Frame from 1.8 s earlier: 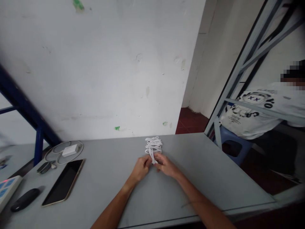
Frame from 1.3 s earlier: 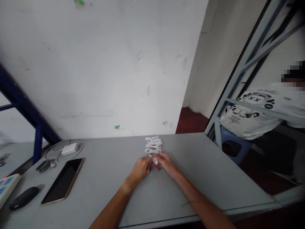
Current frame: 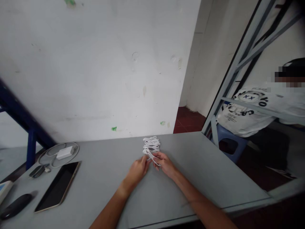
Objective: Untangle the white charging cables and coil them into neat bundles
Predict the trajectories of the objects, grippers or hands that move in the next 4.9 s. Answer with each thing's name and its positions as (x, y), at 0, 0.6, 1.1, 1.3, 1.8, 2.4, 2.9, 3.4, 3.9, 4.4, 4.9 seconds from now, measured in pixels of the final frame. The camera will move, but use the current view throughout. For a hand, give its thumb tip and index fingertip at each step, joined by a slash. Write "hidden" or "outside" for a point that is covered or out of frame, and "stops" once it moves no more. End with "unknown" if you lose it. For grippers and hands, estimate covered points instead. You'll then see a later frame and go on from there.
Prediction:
left hand: (151, 162)/(150, 163) (151, 162)/(150, 166) (152, 159)/(149, 168) (151, 161)/(145, 163) (151, 164)/(153, 160) (146, 155)/(147, 148) (145, 178)/(141, 161) (146, 176)/(141, 161) unknown
right hand: (153, 159)/(153, 157) (153, 159)/(153, 158) (153, 159)/(153, 157) (155, 161)/(155, 161) (153, 163)/(149, 162) (153, 156)/(153, 152) (161, 180)/(163, 159) stops

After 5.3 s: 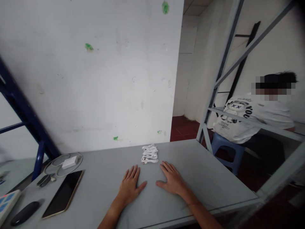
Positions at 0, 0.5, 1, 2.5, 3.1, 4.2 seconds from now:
coiled white charging cable: (150, 161) (150, 161) (150, 161) (146, 167) (145, 164) (145, 169)
left hand: (145, 183)/(141, 168) (145, 183)/(141, 168) (145, 183)/(141, 168) (147, 163)/(148, 165) (146, 162)/(148, 167) (149, 170)/(148, 167)

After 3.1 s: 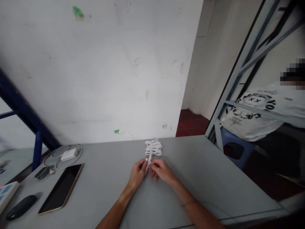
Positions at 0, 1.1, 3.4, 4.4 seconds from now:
left hand: (150, 161)/(151, 165) (153, 169)/(152, 165) (147, 162)/(153, 160) (150, 165)/(149, 155)

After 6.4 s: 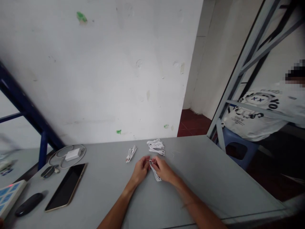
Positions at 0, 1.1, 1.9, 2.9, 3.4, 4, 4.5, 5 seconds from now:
coiled white charging cable: (154, 170) (152, 168) (151, 169) (146, 177) (150, 169) (149, 169) (151, 161) (134, 155)
left hand: (152, 161)/(151, 158) (157, 173)/(154, 158) (152, 163)/(151, 172) (152, 163)/(149, 167) (151, 163)/(154, 162) (153, 172)/(153, 158) (148, 169)/(148, 155) (136, 163)/(135, 158)
right hand: (152, 164)/(152, 164) (153, 165)/(153, 168) (153, 171)/(154, 177) (151, 175)/(152, 178) (153, 170)/(157, 175) (152, 168)/(152, 169) (152, 167)/(152, 168) (177, 153)/(176, 154)

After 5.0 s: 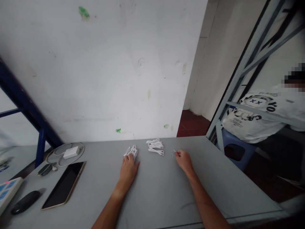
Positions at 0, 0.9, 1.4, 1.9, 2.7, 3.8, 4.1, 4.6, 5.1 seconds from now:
coiled white charging cable: (156, 151) (150, 159) (151, 160) (150, 158) (151, 161) (153, 160) (152, 161) (159, 168) (154, 165)
left hand: (135, 162)/(134, 157) (152, 163)/(152, 164) (150, 160)/(148, 167) (148, 159)/(147, 166) (149, 163)/(149, 169) (149, 159)/(147, 168) (151, 161)/(147, 169) (158, 170)/(150, 177) (152, 163)/(147, 171)
right hand: (176, 153)/(175, 154) (153, 160)/(151, 163) (151, 165)/(151, 164) (151, 164)/(150, 165) (152, 162)/(151, 159) (152, 166)/(150, 161) (152, 168)/(148, 161) (154, 161)/(156, 156) (152, 171)/(151, 168)

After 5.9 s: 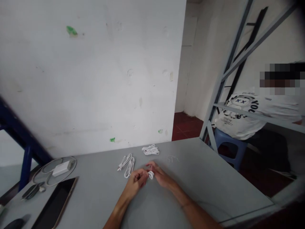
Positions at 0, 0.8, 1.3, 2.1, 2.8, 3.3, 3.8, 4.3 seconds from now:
coiled white charging cable: (151, 174) (149, 169) (149, 173) (143, 170) (133, 162) stops
coiled white charging cable: (152, 152) (152, 152) (152, 152) (152, 152) (151, 161) (148, 172) (139, 182) (146, 167)
left hand: (149, 173)/(146, 181) (147, 172)/(147, 179) (142, 171)/(143, 175) (143, 171)/(143, 172) (139, 166)/(140, 163) (153, 188)/(149, 164) (142, 166)/(139, 177) (145, 176)/(150, 174)
right hand: (152, 166)/(146, 168) (150, 171)/(150, 179) (151, 177)/(151, 177) (170, 157)/(170, 158) (150, 158)/(150, 160) (149, 167)/(151, 171) (143, 180)/(146, 182) (147, 172)/(150, 175)

